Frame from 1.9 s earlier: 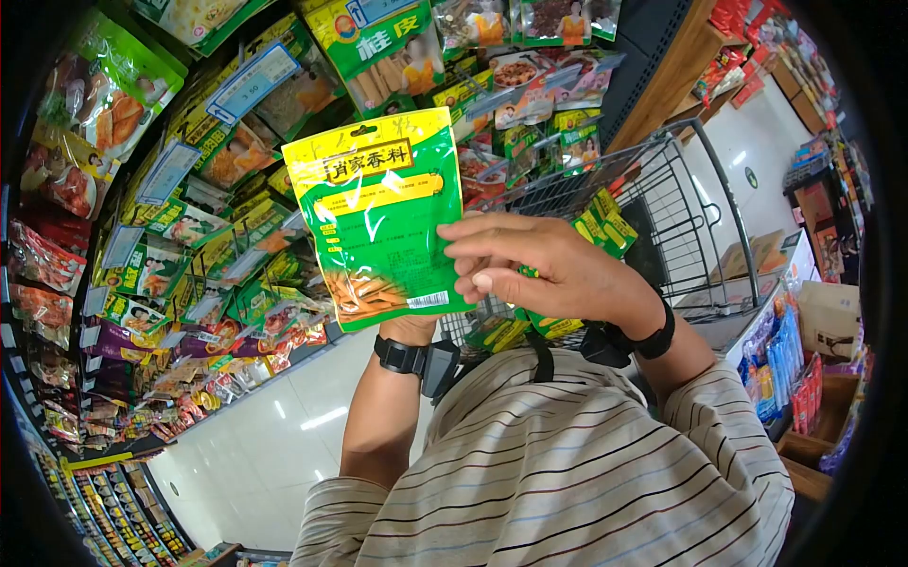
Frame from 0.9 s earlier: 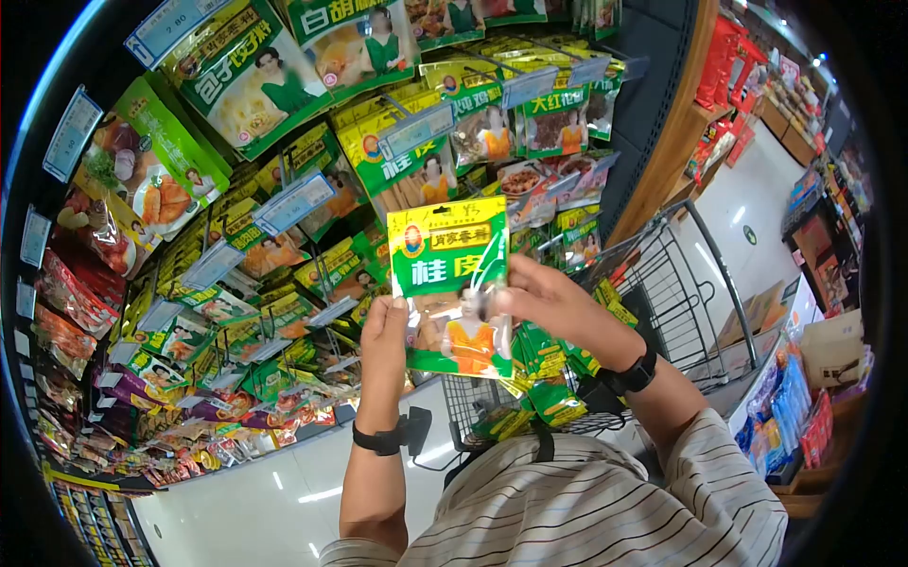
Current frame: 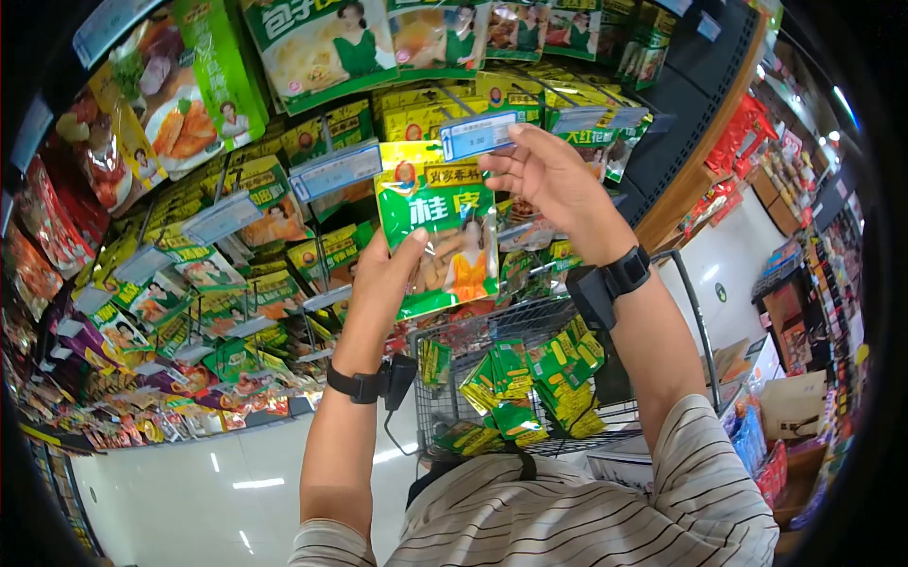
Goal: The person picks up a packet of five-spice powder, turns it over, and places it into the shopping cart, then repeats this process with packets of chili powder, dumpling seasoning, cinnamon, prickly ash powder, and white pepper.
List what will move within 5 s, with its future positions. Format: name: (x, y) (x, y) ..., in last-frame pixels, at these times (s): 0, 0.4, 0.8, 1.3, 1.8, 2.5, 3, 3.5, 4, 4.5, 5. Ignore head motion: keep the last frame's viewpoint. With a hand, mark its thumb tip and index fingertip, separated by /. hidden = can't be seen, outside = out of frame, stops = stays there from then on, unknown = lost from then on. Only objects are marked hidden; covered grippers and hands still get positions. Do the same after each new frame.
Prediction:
green and yellow cinnamon packet: (440, 230) (450, 223) (466, 206) (457, 202) (434, 169) (418, 140) (412, 158) stops
blue hinged price tag: (478, 136) (486, 125) (485, 105) (493, 111) (477, 132) stops
left hand: (422, 234)/(424, 227) (428, 233)/(432, 224) (447, 212)/(450, 206) (441, 196)/(442, 190) (416, 164)/(421, 166) (406, 155)/(399, 159) (412, 197)/(390, 186) (507, 369)/(501, 367) (515, 389)/(512, 394) (512, 381)/(506, 383) (514, 370)/(505, 378)
right hand: (519, 128)/(502, 134) (539, 111)/(510, 104) (551, 92)/(511, 94) (552, 97)/(513, 96) (474, 166)/(455, 163) (445, 155)/(439, 149) (524, 218)/(501, 203) (637, 315)/(617, 314) (685, 353)/(671, 354) (644, 360)/(631, 368) (637, 373)/(626, 379)

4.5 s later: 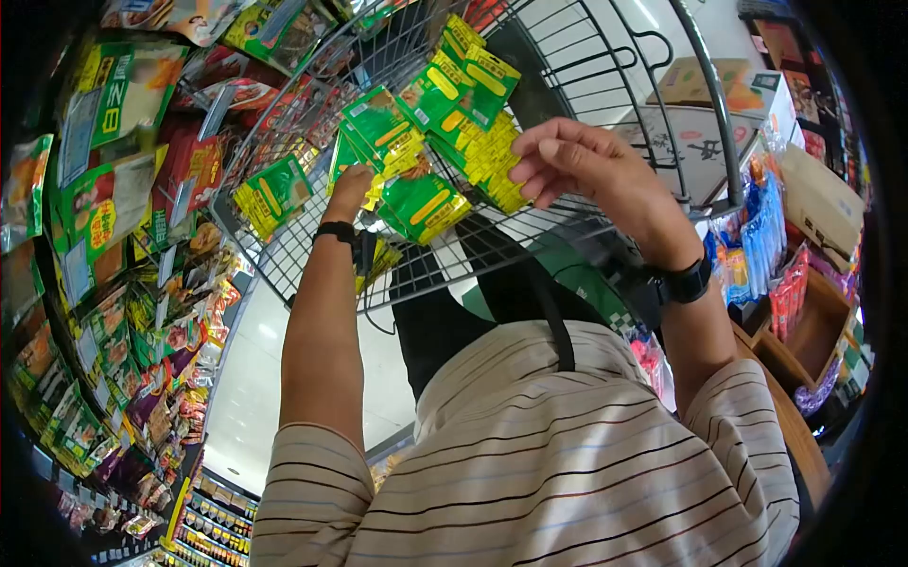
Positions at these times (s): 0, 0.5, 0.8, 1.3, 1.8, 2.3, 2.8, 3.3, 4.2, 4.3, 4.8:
green prickly ash powder packet: (380, 130) (383, 124) (384, 126) (414, 225) (304, 291) (290, 342) (276, 337) (234, 441) hidden hidden hidden
left hand: (371, 169)/(371, 168) (380, 139)/(378, 151) (383, 140)/(382, 143) (343, 242)/(371, 231) (238, 352)/(260, 323) (263, 389)/(282, 367) (271, 395)/(280, 368) (265, 456)/(238, 397) unknown
right hand: (550, 140)/(522, 153) (553, 148)/(532, 158) (542, 151)/(524, 161) (474, 231)/(431, 171) (380, 270)/(340, 239) (377, 331)/(327, 276) (372, 330)/(319, 290) (346, 455)/(277, 404) unknown

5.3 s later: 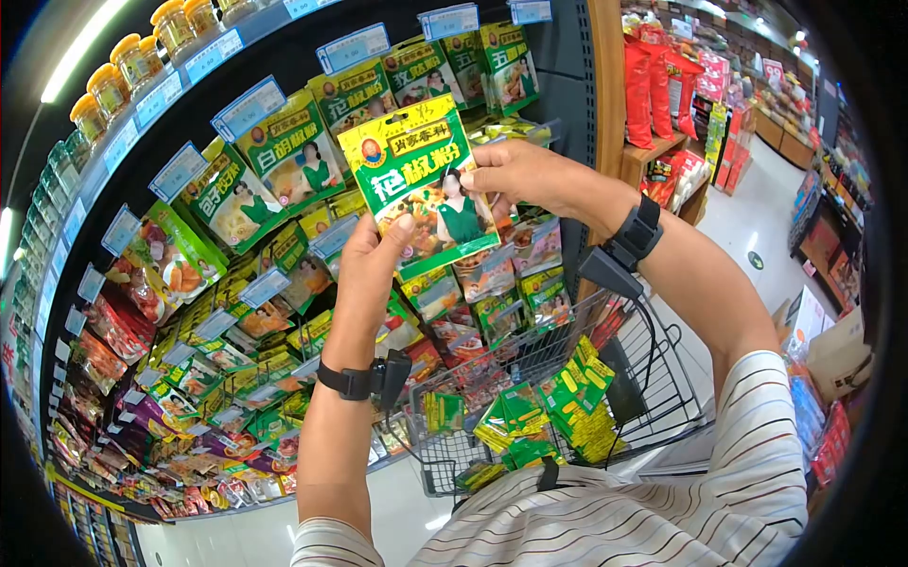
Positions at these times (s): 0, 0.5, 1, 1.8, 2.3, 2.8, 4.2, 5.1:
green prickly ash powder packet: (420, 189) (424, 186) (430, 180) (403, 244) (398, 242) (399, 242) (362, 159) (377, 110)
left hand: (412, 216)/(414, 203) (408, 220)/(409, 210) (434, 250)/(379, 213) (382, 277)/(448, 236) (368, 277)/(445, 236) (383, 272)/(444, 230) (326, 178)/(335, 191) (347, 129)/(357, 141)
right hand: (464, 180)/(460, 190) (465, 177)/(462, 192) (476, 184)/(467, 195) (460, 367)/(435, 330) (462, 377)/(443, 340) (464, 341)/(437, 313) (381, 37)/(379, 46) (373, 9)/(374, 21)

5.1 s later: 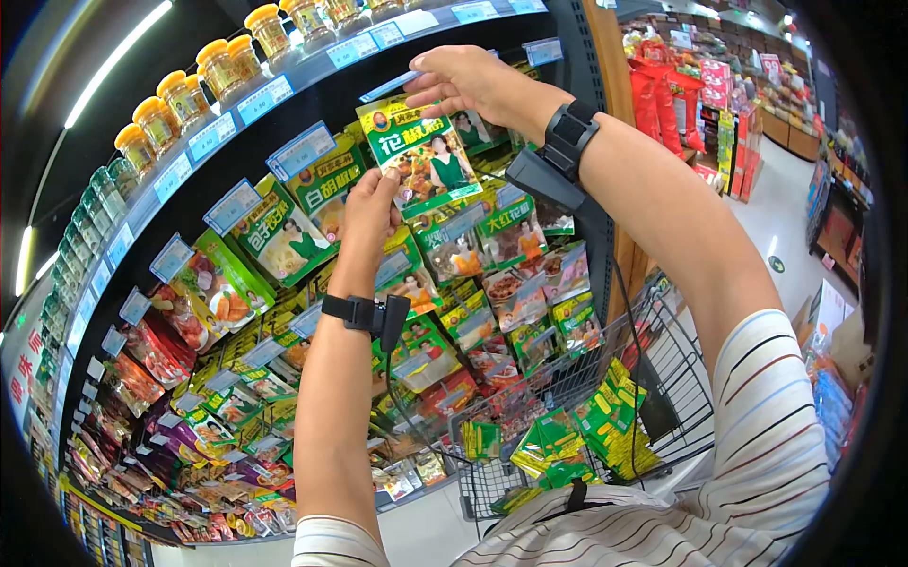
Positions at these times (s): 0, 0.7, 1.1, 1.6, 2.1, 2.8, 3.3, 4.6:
green white pepper powder packet: hidden hidden hidden (538, 481) (538, 481) (537, 492) (537, 492) (521, 438)
left hand: (395, 171)/(403, 181) (392, 166)/(394, 175) (411, 205)/(406, 206) (503, 412)/(501, 413) (523, 470)/(520, 473) (538, 495)/(542, 480) (536, 496)/(540, 484) (507, 428)/(517, 414)
right hand: (414, 63)/(412, 72) (472, 102)/(460, 105) (601, 240)/(579, 239) (645, 343)/(628, 346) (621, 398)/(612, 406) (626, 404)/(617, 412) (622, 408)/(614, 417) (592, 419)/(584, 418)

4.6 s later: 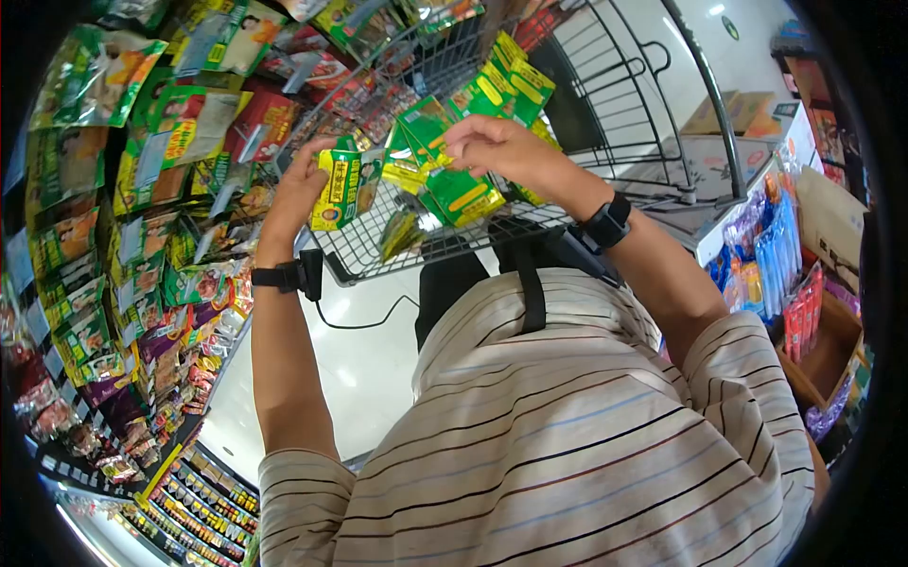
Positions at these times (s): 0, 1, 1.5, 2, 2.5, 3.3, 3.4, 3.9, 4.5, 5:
green white pepper powder packet: (348, 189) (362, 115) (347, 130) (335, 126) (267, 160) (102, 274) (83, 281) (57, 384) (66, 397) (47, 409)
left hand: (325, 174)/(336, 146) (302, 173)/(321, 154) (333, 194)/(340, 169) (351, 202)/(345, 163) (317, 232)/(304, 189) (173, 317)/(169, 270) (158, 322)/(155, 259) (109, 320)/(96, 260) (88, 380)/(73, 335) (76, 412)/(51, 331)
right hand: (460, 149)/(448, 141) (414, 88)/(390, 90) (432, 93)/(416, 105) (432, 81)/(418, 95) (382, 126)/(378, 133) (224, 206)/(242, 204) (180, 228)/(202, 223) (135, 467)/(97, 423) (168, 473)/(143, 473) (136, 467)/(113, 461)

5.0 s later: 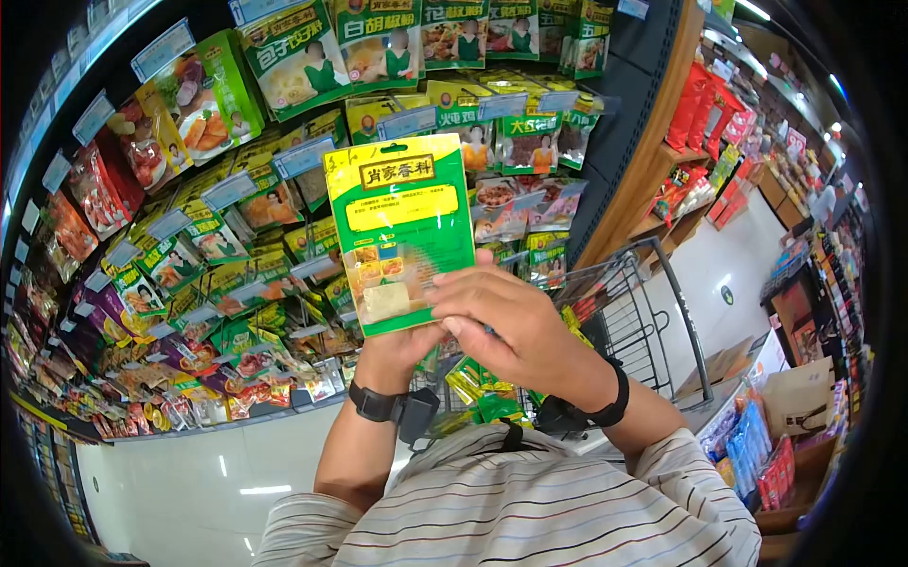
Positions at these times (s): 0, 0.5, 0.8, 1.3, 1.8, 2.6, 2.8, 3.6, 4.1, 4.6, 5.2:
green white pepper powder packet: (402, 234) (438, 215) (416, 156) (361, 112) (381, 64) (379, 48) (373, 45) (378, 42) stops
left hand: (409, 269)/(449, 236) (415, 227)/(401, 204) (377, 147)/(393, 145) (322, 94)/(340, 95) (350, 45)/(363, 48) (355, 32)/(356, 45) (349, 32)/(346, 49) (350, 76)/(341, 56) (320, 35)/(304, 17) (289, 63)/(261, 65) (298, 52)/(261, 57)
right hand: (457, 330)/(448, 310) (454, 268)/(443, 232) (458, 157)/(441, 161) outside outside outside outside (503, 152)/(470, 151) (552, 213)/(516, 208) (577, 242)/(547, 243) (559, 250)/(531, 256)

